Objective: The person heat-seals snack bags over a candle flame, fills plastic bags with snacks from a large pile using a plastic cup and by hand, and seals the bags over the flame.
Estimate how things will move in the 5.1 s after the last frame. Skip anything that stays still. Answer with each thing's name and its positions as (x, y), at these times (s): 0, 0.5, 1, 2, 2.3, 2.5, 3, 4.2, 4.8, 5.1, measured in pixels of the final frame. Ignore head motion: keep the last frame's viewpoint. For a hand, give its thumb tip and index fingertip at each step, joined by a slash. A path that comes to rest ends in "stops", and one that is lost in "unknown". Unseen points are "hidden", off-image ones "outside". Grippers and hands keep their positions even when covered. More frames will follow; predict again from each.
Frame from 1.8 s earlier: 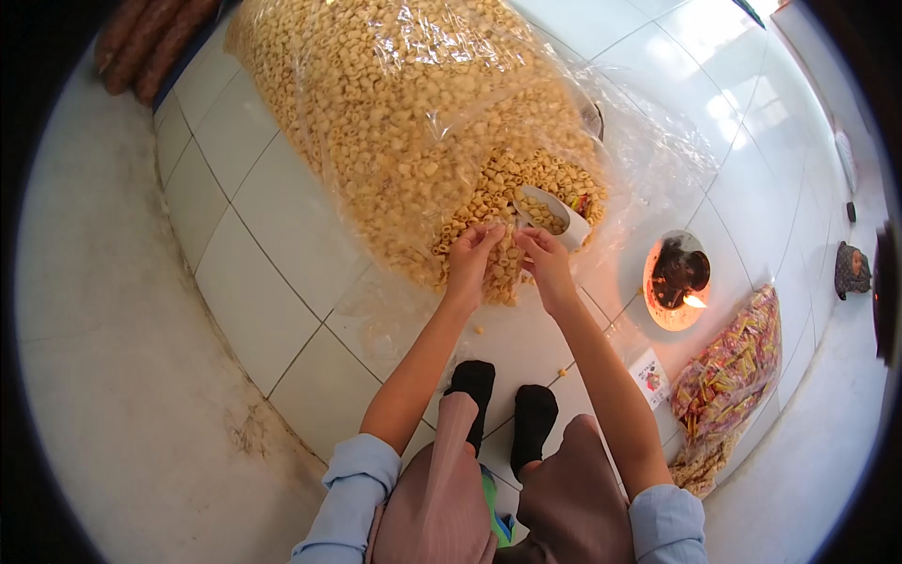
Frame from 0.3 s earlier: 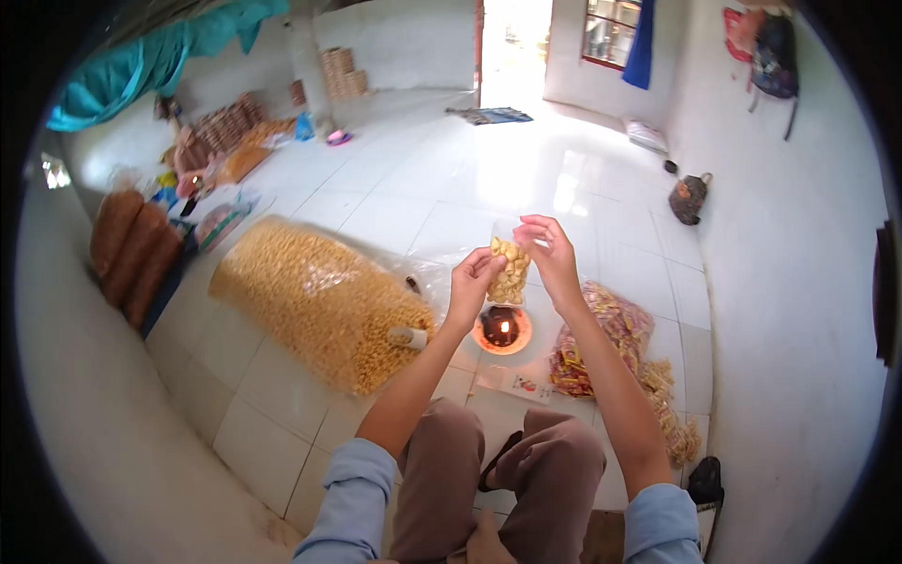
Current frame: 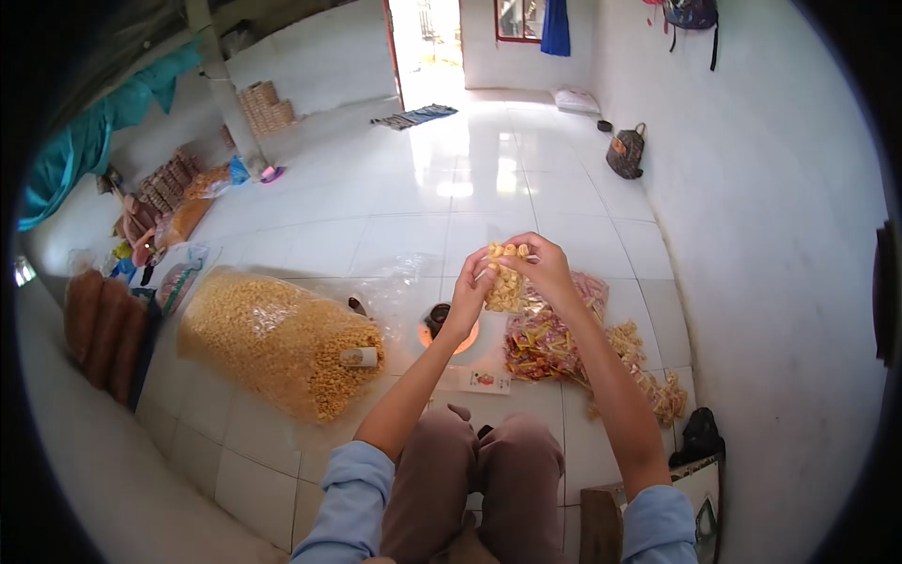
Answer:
small clear bag of yellow snacks: (506, 279) (519, 350) (513, 359) (500, 354) (498, 303) (500, 278) (470, 300) (470, 300) (473, 306) (473, 311)
red and yellow seasoning sachet: hidden hidden hidden hidden (542, 270) (536, 245) (469, 275) hidden hidden hidden
left hand: (498, 269)/(489, 248) (531, 365)/(523, 342) (519, 375)/(514, 358) (508, 359)/(497, 345) (513, 311)/(496, 287) (515, 297)/(489, 261) (494, 314)/(466, 276) (493, 315)/(466, 269) (484, 309)/(479, 282) (479, 301)/(485, 296)
right hand: (502, 259)/(508, 247) (526, 341)/(527, 338) (524, 355)/(520, 346) (539, 352)/(538, 344) (553, 275)/(552, 262) (543, 250)/(541, 236) (481, 278)/(479, 272) (472, 288)/(473, 283) (483, 286)/(486, 284) (482, 292)/(487, 279)

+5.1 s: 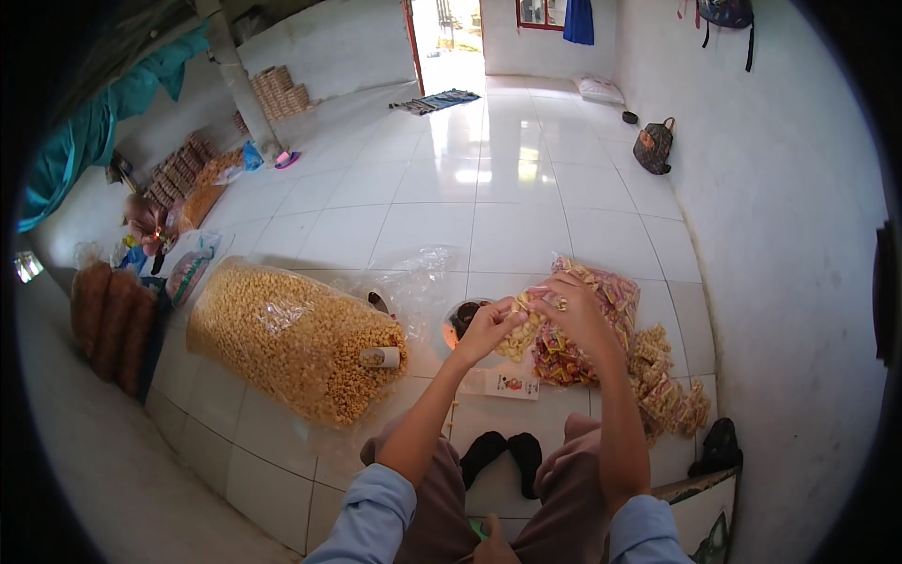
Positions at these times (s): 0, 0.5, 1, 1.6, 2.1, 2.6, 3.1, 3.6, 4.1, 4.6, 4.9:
small clear bag of yellow snacks: (519, 327) (514, 327) (507, 307) (508, 301) (513, 299) (521, 310) (517, 317) stops
left hand: (525, 315)/(529, 307) (521, 309)/(524, 302) (507, 293)/(507, 285) (506, 292)/(504, 280) (508, 291)/(505, 275) (517, 291)/(515, 275) (506, 289)/(510, 289) (515, 292)/(518, 288) (507, 288)/(508, 285) stops
right hand: (533, 308)/(538, 293) (524, 320)/(533, 303) (514, 318)/(525, 285) (504, 313)/(516, 291) (509, 307)/(519, 285) (533, 284)/(535, 283) (518, 295)/(521, 289) (531, 286)/(531, 286) stops

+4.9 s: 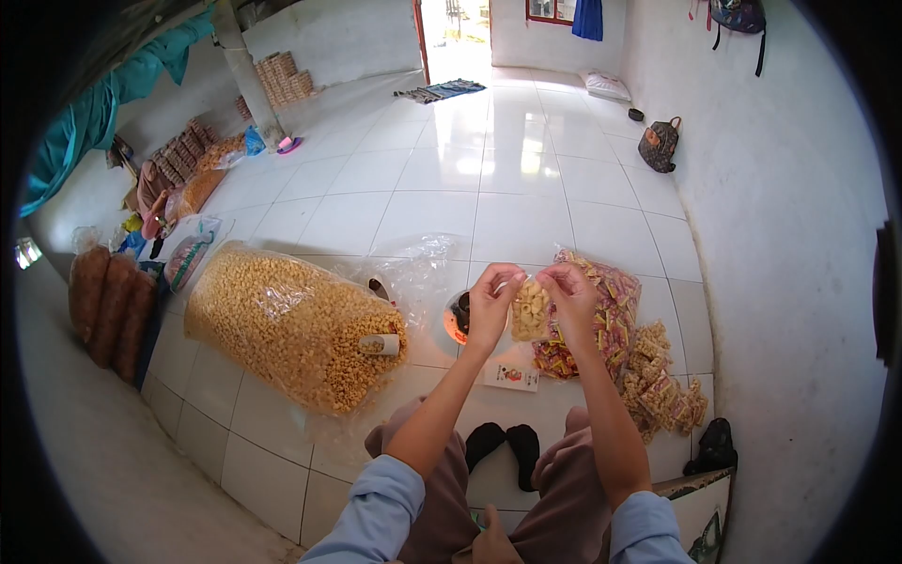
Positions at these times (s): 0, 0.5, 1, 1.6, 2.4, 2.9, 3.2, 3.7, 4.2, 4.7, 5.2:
left hand: (520, 275)/(517, 272) (515, 277)/(512, 269) (517, 276)/(511, 266) (512, 272)/(508, 273) (519, 273)/(507, 271) (507, 268)/(508, 265) (520, 274)/(514, 267) (514, 272)/(509, 265) stops

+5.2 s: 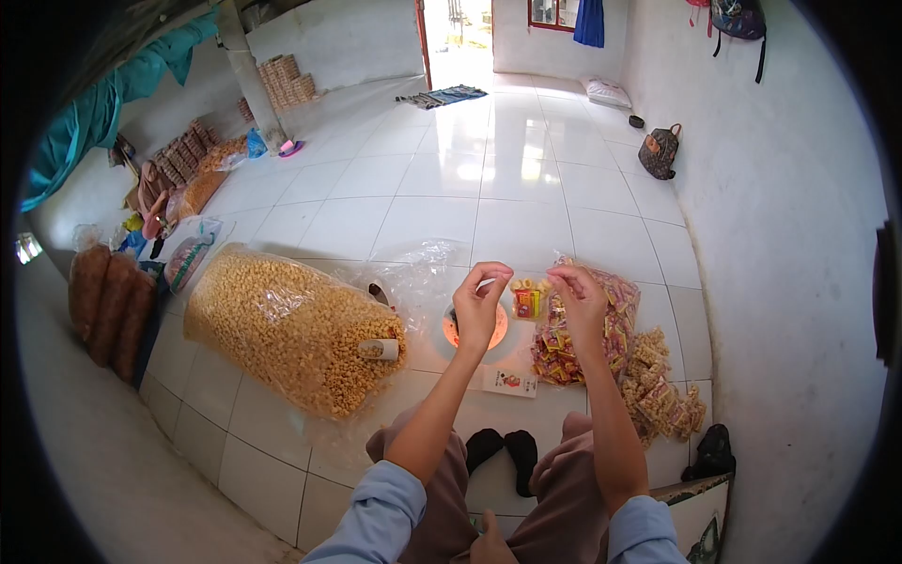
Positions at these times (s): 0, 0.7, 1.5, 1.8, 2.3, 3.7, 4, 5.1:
small clear bag of yellow snacks: (528, 299) (525, 310) (510, 335) (491, 343) (481, 366) (489, 353) stops
red and yellow seasoning sachet: (527, 302) (525, 310) (509, 335) (489, 338) (479, 363) (487, 352) stops
left hand: (508, 275)/(504, 270) (506, 280)/(507, 272) (503, 301)/(502, 294) (483, 305)/(481, 305) (472, 346)/(472, 347) stops
right hand: (552, 277)/(554, 273) (550, 281)/(549, 274) (531, 295)/(535, 291) (502, 303)/(499, 304) (489, 337)/(487, 335) stops

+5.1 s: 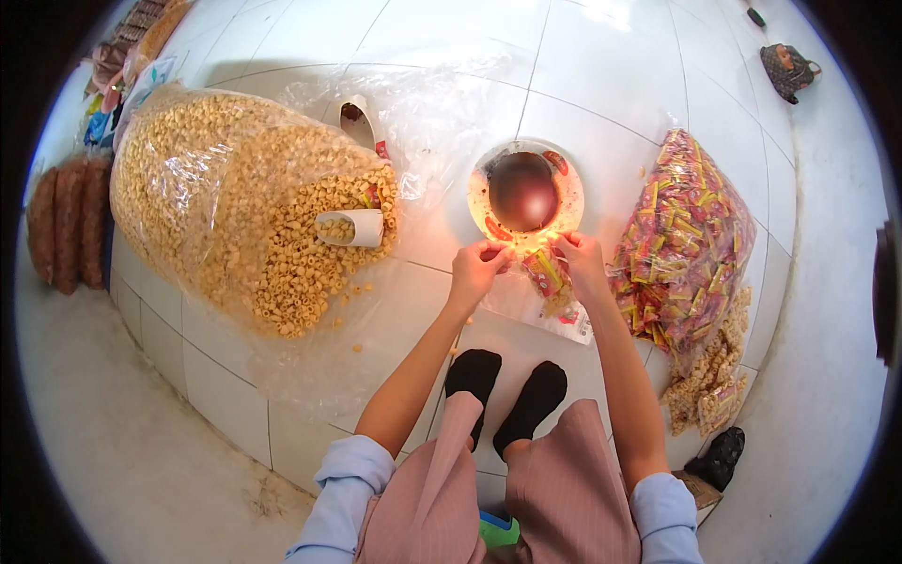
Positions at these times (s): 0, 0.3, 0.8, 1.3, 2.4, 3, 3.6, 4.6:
small clear bag of yellow snacks: (550, 279) (548, 265) (550, 257) (551, 249) (520, 283) (522, 291) (532, 280) (538, 258)
red and yellow seasoning sachet: (547, 274) (545, 259) (548, 252) (551, 245) hidden (522, 293) (532, 277) (536, 252)
right hand: (553, 236)/(549, 241) (545, 224)/(544, 231) (547, 219)/(543, 219) (557, 210)/(555, 211) (540, 280)/(539, 266) (578, 258)/(580, 255) (554, 239)/(550, 240) (555, 219)/(550, 216)

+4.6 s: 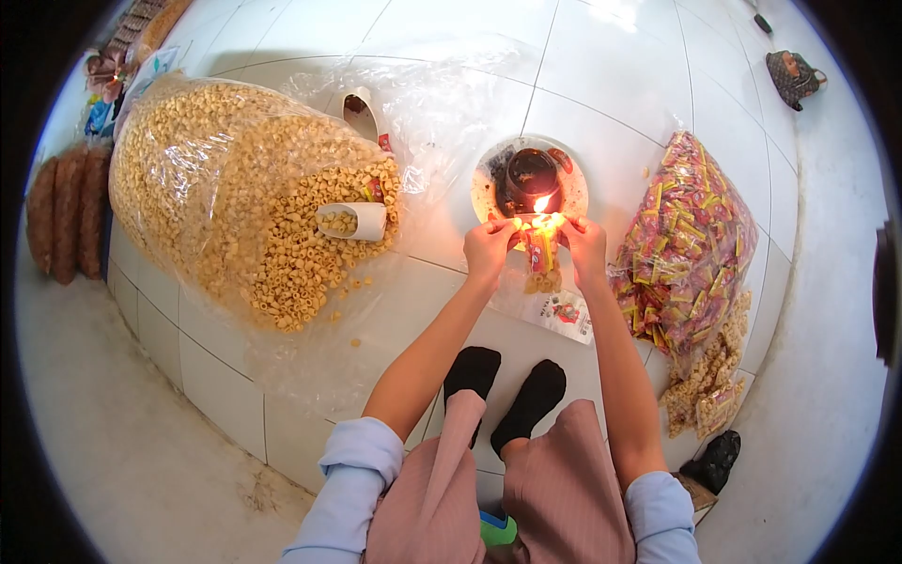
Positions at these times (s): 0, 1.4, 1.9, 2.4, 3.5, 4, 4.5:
small clear bag of yellow snacks: (541, 255) (551, 253) (539, 252) (529, 310) (560, 337) (742, 563) (773, 434)
red and yellow seasoning sachet: (540, 250) (551, 247) (538, 245) (526, 310) (555, 340) (746, 562) (773, 433)
left hand: (511, 221)/(517, 225) (528, 217)/(531, 219) (514, 214)/(517, 217) (514, 278)/(510, 261) (551, 306)/(552, 301) unknown
right hand: (559, 217)/(554, 214) (576, 219)/(571, 218) (563, 216)/(559, 214) (543, 283)/(547, 277) (577, 326)/(589, 308) outside/(792, 511) (762, 444)/(763, 429)

